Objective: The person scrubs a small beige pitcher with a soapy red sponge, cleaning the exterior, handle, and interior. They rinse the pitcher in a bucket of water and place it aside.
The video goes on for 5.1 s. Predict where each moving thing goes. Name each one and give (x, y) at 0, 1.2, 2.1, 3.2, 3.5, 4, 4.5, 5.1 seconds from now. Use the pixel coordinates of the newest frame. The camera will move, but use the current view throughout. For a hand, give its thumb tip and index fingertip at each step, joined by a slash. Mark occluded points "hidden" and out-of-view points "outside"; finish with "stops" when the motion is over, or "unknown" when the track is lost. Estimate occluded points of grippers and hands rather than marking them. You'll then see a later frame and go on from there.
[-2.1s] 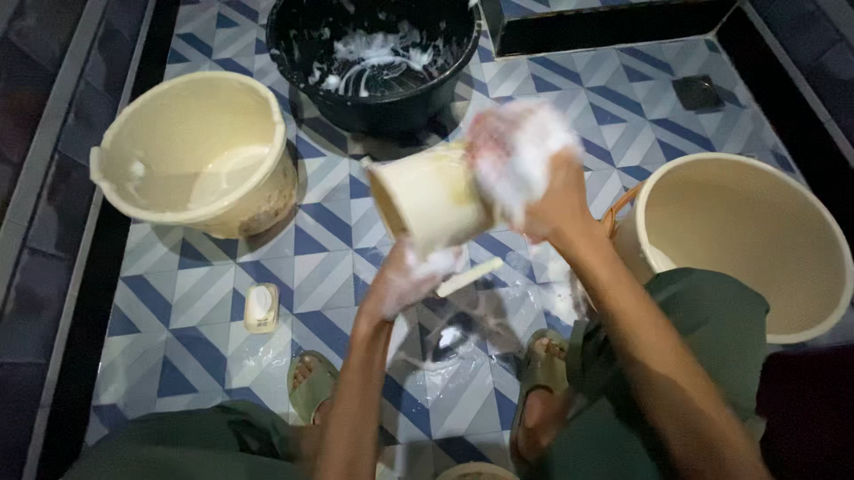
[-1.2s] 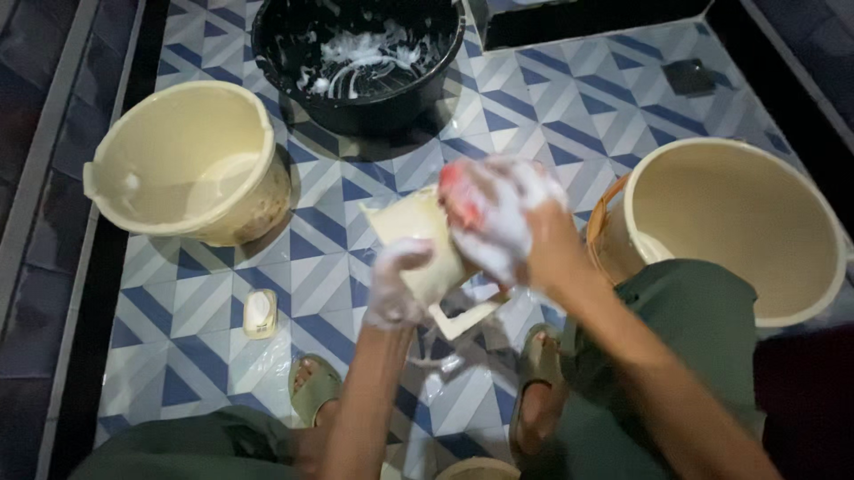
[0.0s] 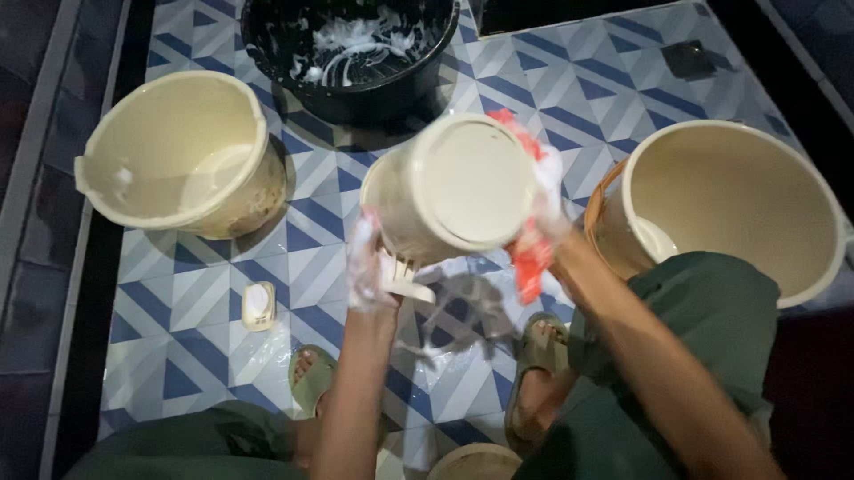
small beige plastic pitcher with flower print: (451, 191) (406, 256) (410, 248) (418, 252) (416, 250) (399, 230) (424, 211) (435, 214)
soapy red mesh sponge: (536, 220) (479, 198) (460, 239) (459, 223) (450, 211) (432, 214) (479, 190) (490, 188)
left hand: (369, 214)/(397, 193) (392, 226)/(421, 220) (334, 217)/(356, 243) (361, 235)/(403, 218) (356, 241)/(397, 220) (359, 221)/(400, 199) (356, 214)/(376, 195) (415, 232)/(400, 176)
right hand: (504, 157)/(490, 154) (477, 196)/(474, 171) (459, 268)/(459, 235) (443, 258)/(445, 238) (431, 245)/(435, 229) (414, 262)/(400, 245) (477, 154)/(469, 174) (466, 170)/(474, 179)

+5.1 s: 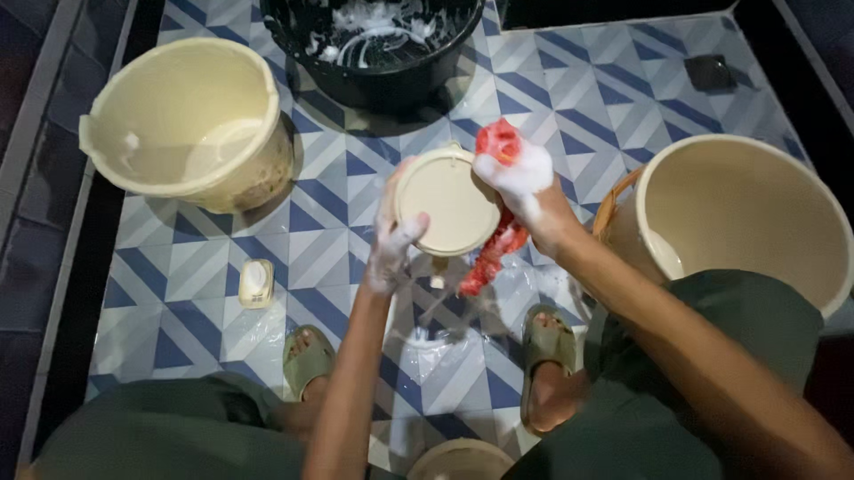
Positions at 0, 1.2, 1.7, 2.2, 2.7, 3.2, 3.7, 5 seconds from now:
small beige plastic pitcher with flower print: (447, 203) (439, 207) (422, 203) (423, 204) (419, 188) (448, 234) (387, 200) (396, 236)
soapy red mesh sponge: (507, 180) (487, 166) (480, 168) (463, 160) (450, 210) (510, 199) (453, 196) (448, 237)
left hand: (425, 220)/(414, 161) (384, 204)/(415, 184) (393, 202)/(424, 186) (355, 203)/(380, 208) (404, 195)/(417, 204) (374, 192)/(393, 209) (369, 213)/(391, 186) (350, 231)/(385, 206)
right hand: (484, 160)/(492, 170) (460, 175)/(471, 167) (472, 172)/(468, 129) (450, 147)/(449, 123) (451, 235)/(442, 206) (488, 184)/(459, 171) (439, 207)/(445, 153) (409, 247)/(405, 217)

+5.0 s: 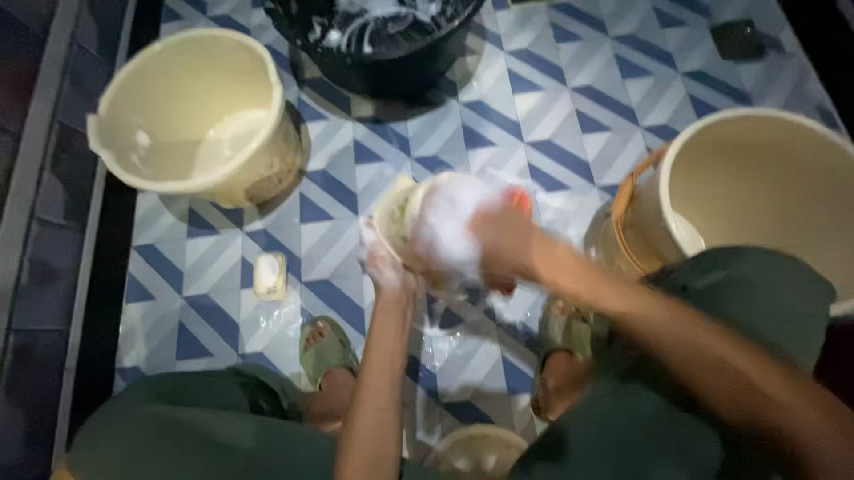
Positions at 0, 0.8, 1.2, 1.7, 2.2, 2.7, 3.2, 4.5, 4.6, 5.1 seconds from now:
small beige plastic pitcher with flower print: (407, 227) (417, 235) (437, 236) (421, 212) (440, 198) (471, 201) (468, 203) (453, 158) (452, 166) (440, 182)
soapy red mesh sponge: (460, 229) (450, 206) (522, 136) (459, 205) (506, 162) (507, 139) (489, 154) (503, 110) (492, 107) (474, 111)
left hand: (360, 223)/(394, 196) (341, 222)/(387, 196) (358, 229)/(402, 209) (355, 215)/(397, 183) (375, 194)/(408, 199) (430, 190)/(444, 212) (437, 192)/(451, 214) (475, 215)/(442, 188) (456, 206)/(416, 169) (396, 199)/(393, 199)
right hand: (420, 240)/(415, 210) (455, 251)/(446, 175) (495, 240)/(489, 200) (436, 251)/(449, 163) (475, 166)/(481, 148) (514, 52)/(499, 81) (492, 101)/(479, 115) (491, 146)/(481, 103) (488, 148)/(477, 101) (462, 153)/(463, 97)

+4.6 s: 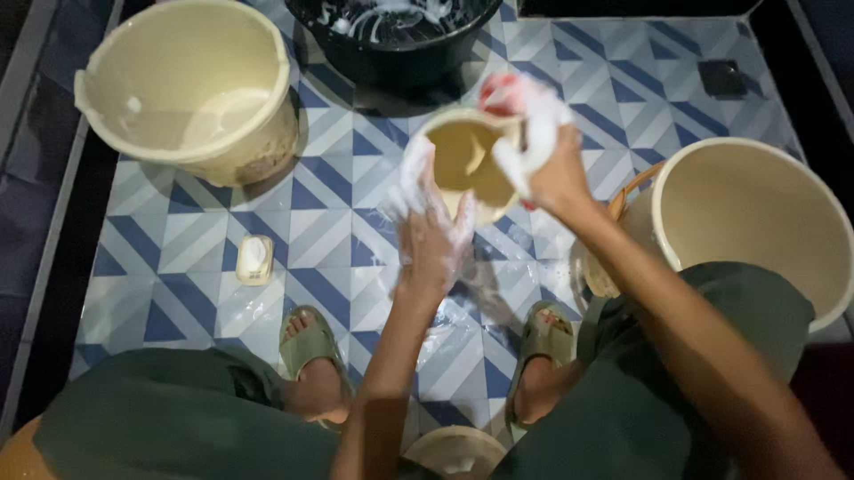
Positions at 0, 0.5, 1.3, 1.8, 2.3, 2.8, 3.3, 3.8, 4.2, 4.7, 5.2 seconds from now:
small beige plastic pitcher with flower print: (467, 160) (455, 174) (474, 189) (459, 210) (463, 206) (468, 196) (480, 200) (494, 222) (476, 188) (454, 209) (421, 154)
soapy red mesh sponge: (514, 107) (498, 107) (466, 204) (453, 242) (457, 233) (468, 241) (473, 236) (477, 218) (481, 203) (509, 194) (549, 179)
left hand: (465, 200)/(431, 159) (407, 188)/(404, 188) (448, 220)/(448, 210) (406, 210)/(407, 216) (422, 215)/(432, 200) (439, 223)/(437, 220) (445, 211)/(446, 210) (474, 237)/(468, 217) (442, 219)/(442, 215) (444, 232)/(443, 215) (408, 212)/(407, 205)
right hand: (505, 146)/(501, 98) (481, 148)/(491, 93) (454, 222)/(458, 213) (429, 252)/(432, 243) (431, 236)/(433, 230) (445, 238)/(447, 230) (448, 224)/(447, 230) (473, 253)/(477, 245) (463, 212)/(468, 216) (458, 256)/(463, 254) (598, 156)/(547, 132)

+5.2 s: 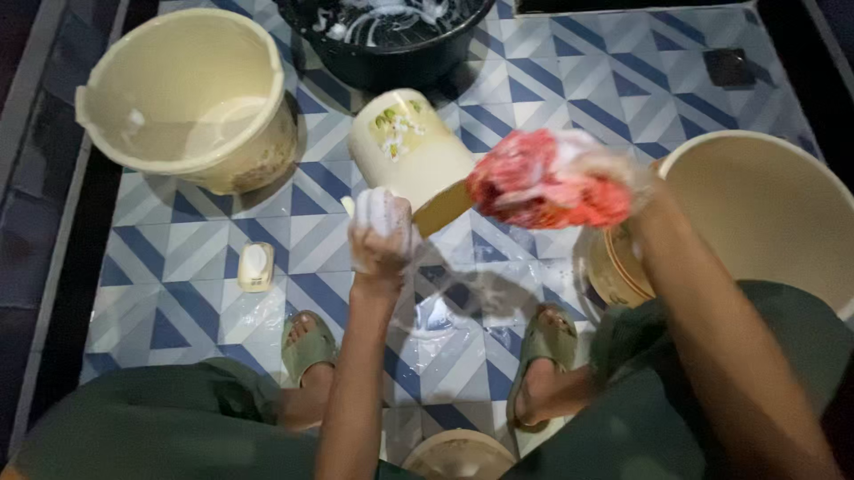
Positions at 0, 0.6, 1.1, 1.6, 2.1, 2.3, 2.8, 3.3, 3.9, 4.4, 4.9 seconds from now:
small beige plastic pitcher with flower print: (411, 157) (420, 153) (429, 144) (427, 170) (433, 185) (443, 178) (434, 188) (439, 210) (443, 193) (438, 200) (430, 182)
soapy red mesh sponge: (540, 180) (507, 146) (519, 150) (480, 148) (482, 128) (509, 128) (477, 148) (460, 183) (482, 140) (479, 153) (476, 121)
left hand: (400, 217)/(398, 209) (438, 214)/(447, 191) (475, 200)/(469, 175) (429, 202)/(446, 170) (451, 243)/(461, 255) (469, 250)/(470, 236) (467, 219)/(472, 209) (436, 214)/(440, 177) (453, 241)/(461, 191) (450, 251)/(456, 198) (444, 238)/(455, 196)
right hand: (589, 154)/(537, 132) (502, 202)/(497, 156) (499, 193)/(499, 165) (477, 184)/(483, 149) (467, 183)/(474, 138) (478, 180)/(489, 131) (465, 174)/(475, 155) (458, 190)/(463, 177) (467, 161)/(475, 140) (454, 193)/(466, 158) (454, 168)/(457, 133)

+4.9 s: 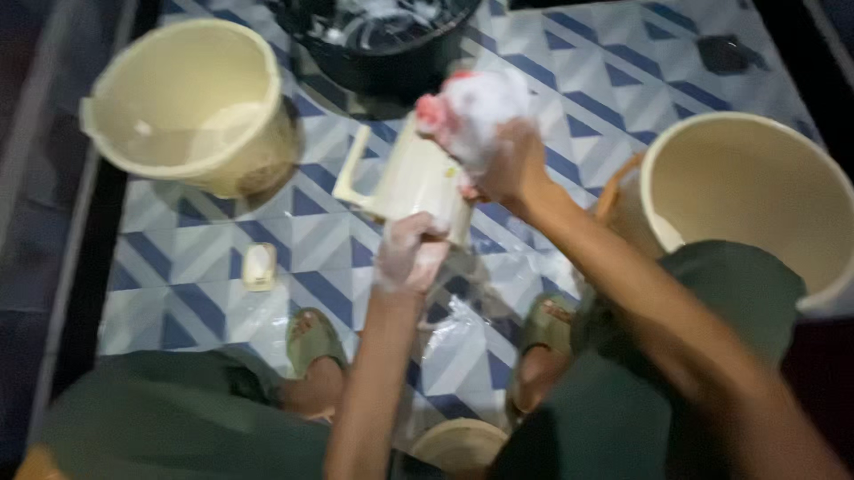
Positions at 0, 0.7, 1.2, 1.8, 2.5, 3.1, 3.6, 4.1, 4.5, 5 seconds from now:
small beige plastic pitcher with flower print: (424, 180) (439, 187) (437, 175) (467, 188) (466, 194) (460, 199) (455, 184) (457, 201) (445, 199) (458, 178)
soapy red mesh sponge: (464, 120) (475, 159) (447, 200) (479, 200) (493, 193) (506, 146) (487, 186) (488, 175) (504, 180) (478, 228)
left hand: (439, 234)/(449, 193) (447, 235)/(457, 181) (440, 231)/(447, 205) (469, 246)/(484, 200) (479, 244)/(489, 216) (483, 239)/(490, 212) (487, 249)/(495, 242) (498, 251)/(506, 261) (494, 255)/(506, 230) (406, 184)/(443, 166)
right hand: (446, 165)/(448, 132) (451, 175)/(454, 141) (424, 198)/(429, 159) (478, 229)/(463, 201) (488, 178)/(480, 164) (486, 167)/(484, 137) (482, 150)/(485, 130) (474, 178)/(476, 144) (481, 197)/(480, 161) (455, 262)/(464, 209)

